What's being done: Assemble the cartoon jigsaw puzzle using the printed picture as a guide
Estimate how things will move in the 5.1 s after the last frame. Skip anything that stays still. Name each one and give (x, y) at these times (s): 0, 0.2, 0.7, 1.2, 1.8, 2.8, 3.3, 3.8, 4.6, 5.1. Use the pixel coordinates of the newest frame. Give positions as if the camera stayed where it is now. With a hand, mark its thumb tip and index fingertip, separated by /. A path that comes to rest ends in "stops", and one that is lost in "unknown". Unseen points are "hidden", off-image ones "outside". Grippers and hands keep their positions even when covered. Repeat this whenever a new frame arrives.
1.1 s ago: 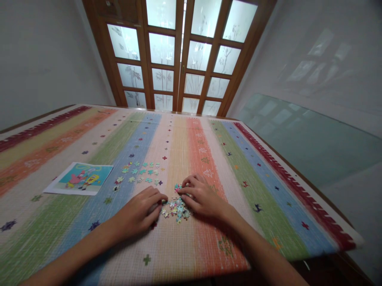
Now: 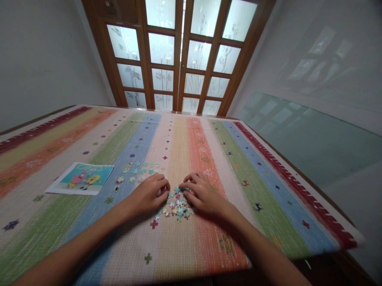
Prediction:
pale green jigsaw piece: hidden hidden hidden hidden hidden hidden hidden hidden (187, 192) (134, 189)
left hand: (169, 191)/(169, 194) (176, 194)/(180, 194) (174, 194)/(174, 195) (176, 194)/(178, 193) (181, 191)/(185, 190) (182, 192)/(185, 191) (180, 189)/(181, 193) (173, 189)/(179, 192) (187, 194)/(186, 197) (132, 188)/(128, 194)
right hand: (184, 193)/(178, 192) (185, 191)/(178, 190) (188, 186)/(184, 187) (191, 185)/(187, 185) (190, 182)/(191, 184) (196, 184)/(189, 186) (190, 191)/(187, 192) (197, 189)/(186, 190) (189, 191)/(191, 192) (193, 190)/(189, 192)

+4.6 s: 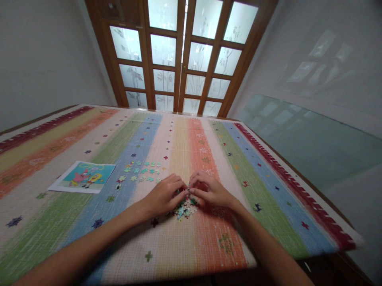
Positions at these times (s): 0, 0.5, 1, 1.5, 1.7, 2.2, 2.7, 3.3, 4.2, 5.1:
pale green jigsaw piece: (187, 191) (135, 187) (131, 186) (130, 187) (130, 187) (130, 187) (130, 187) hidden hidden hidden
yellowish jigsaw piece: hidden hidden hidden hidden hidden hidden hidden (156, 194) (140, 188) (140, 188)
left hand: (188, 193)/(186, 196) (134, 186)/(130, 193) (129, 184)/(125, 188) (127, 186)/(124, 190) (126, 187)/(123, 190) (134, 186)/(132, 188) (180, 205)/(181, 202) (152, 194)/(154, 197) (132, 190)/(137, 193) (138, 191)/(133, 195)
right hand: (190, 190)/(191, 191) (193, 190)/(189, 191) (191, 191)/(188, 191) (193, 184)/(192, 186) (196, 187)/(189, 187) (192, 193)/(192, 194) (188, 198)/(190, 199) (188, 193)/(189, 194) (193, 183)/(195, 186) (193, 197)/(192, 198)

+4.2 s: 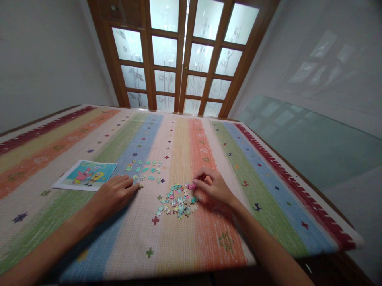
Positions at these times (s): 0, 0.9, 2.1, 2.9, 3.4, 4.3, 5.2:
turquoise jigsaw piece: hidden hidden (167, 190) (150, 187) (149, 187) hidden hidden
left hand: (134, 188)/(138, 192) (139, 190)/(134, 193) (165, 188)/(167, 191) (143, 189)/(143, 196) (152, 187)/(154, 189) (156, 184)/(153, 191) (158, 189)/(153, 198)
right hand: (194, 182)/(195, 185) (194, 196)/(192, 197) (189, 194)/(187, 196) (188, 196)/(186, 196) (188, 189)/(189, 196) (185, 190)/(184, 192) (188, 195)/(188, 193)

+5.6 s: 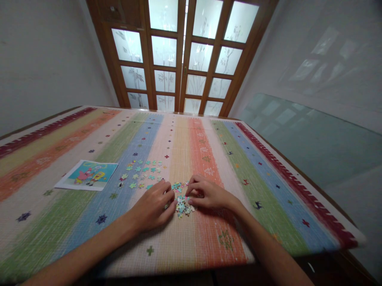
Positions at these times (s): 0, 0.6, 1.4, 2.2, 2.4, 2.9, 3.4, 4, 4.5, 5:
yellow and green jigsaw piece: hidden (186, 200) (125, 191) (121, 191) (120, 194) (116, 197) (116, 197) (165, 200) hidden hidden
teal green jigsaw piece: hidden hidden hidden hidden hidden hidden hidden hidden (183, 191) (134, 193)
left hand: (175, 200)/(173, 205) (187, 203)/(184, 206) (121, 195)/(122, 195) (118, 199)/(119, 195) (118, 199)/(117, 198) (115, 202)/(116, 196) (114, 201)/(113, 198) (163, 200)/(163, 201) (181, 196)/(182, 196) (134, 192)/(128, 201)
right hand: (189, 203)/(187, 200) (189, 199)/(189, 200) (188, 200)/(189, 200) (191, 190)/(191, 190) (190, 188)/(191, 189) (189, 200)/(190, 200) (188, 189)/(190, 192) (189, 182)/(190, 186) (183, 191)/(186, 196) (192, 200)/(185, 203)

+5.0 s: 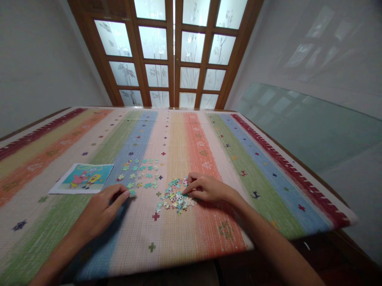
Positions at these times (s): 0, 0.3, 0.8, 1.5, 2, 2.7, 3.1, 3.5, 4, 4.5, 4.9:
teal green jigsaw piece: (132, 193) (109, 197) (109, 197) (111, 196) stops
teal jigsaw piece: hidden hidden hidden hidden (178, 200) (126, 196) stops
left hand: (131, 192)/(126, 201) (107, 198)/(101, 209) (108, 197)/(103, 197) (118, 190)/(116, 191) (176, 204)/(176, 209) (124, 198)/(121, 202) (125, 196)/(122, 198) (158, 205)/(164, 203) (166, 211)/(175, 205) (165, 212)/(174, 205) (162, 209)/(169, 206)
right hand: (191, 195)/(185, 198) (195, 193)/(187, 198) (190, 196)/(184, 196) (186, 192)/(187, 192) (180, 203)/(182, 202) (184, 187)/(186, 188) (184, 192)/(180, 194) (187, 196)/(180, 199) (191, 189)/(188, 193) (191, 192)/(183, 195) (190, 194)/(183, 198)

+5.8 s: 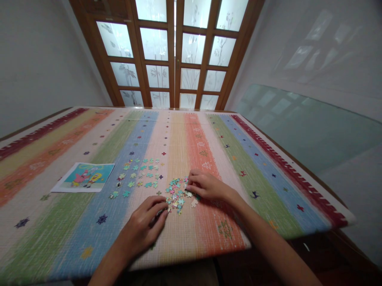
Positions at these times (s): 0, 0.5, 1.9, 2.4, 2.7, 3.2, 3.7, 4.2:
multicolored jigsaw piece: hidden hidden hidden (172, 192) (137, 191) (137, 192) stops
left hand: (165, 212)/(172, 209) (162, 215)/(173, 211) (173, 207)/(179, 200) (168, 196)/(172, 193) (135, 194)/(135, 191) (136, 195)/(139, 193) (137, 194)/(140, 192) (166, 200)/(166, 189)
right hand: (187, 188)/(190, 192) (194, 199)/(190, 196) (189, 199)/(190, 198) (190, 194)/(191, 192) (197, 195)/(192, 195) (193, 199)/(189, 198) (192, 193)/(191, 196) (184, 189)/(183, 187)

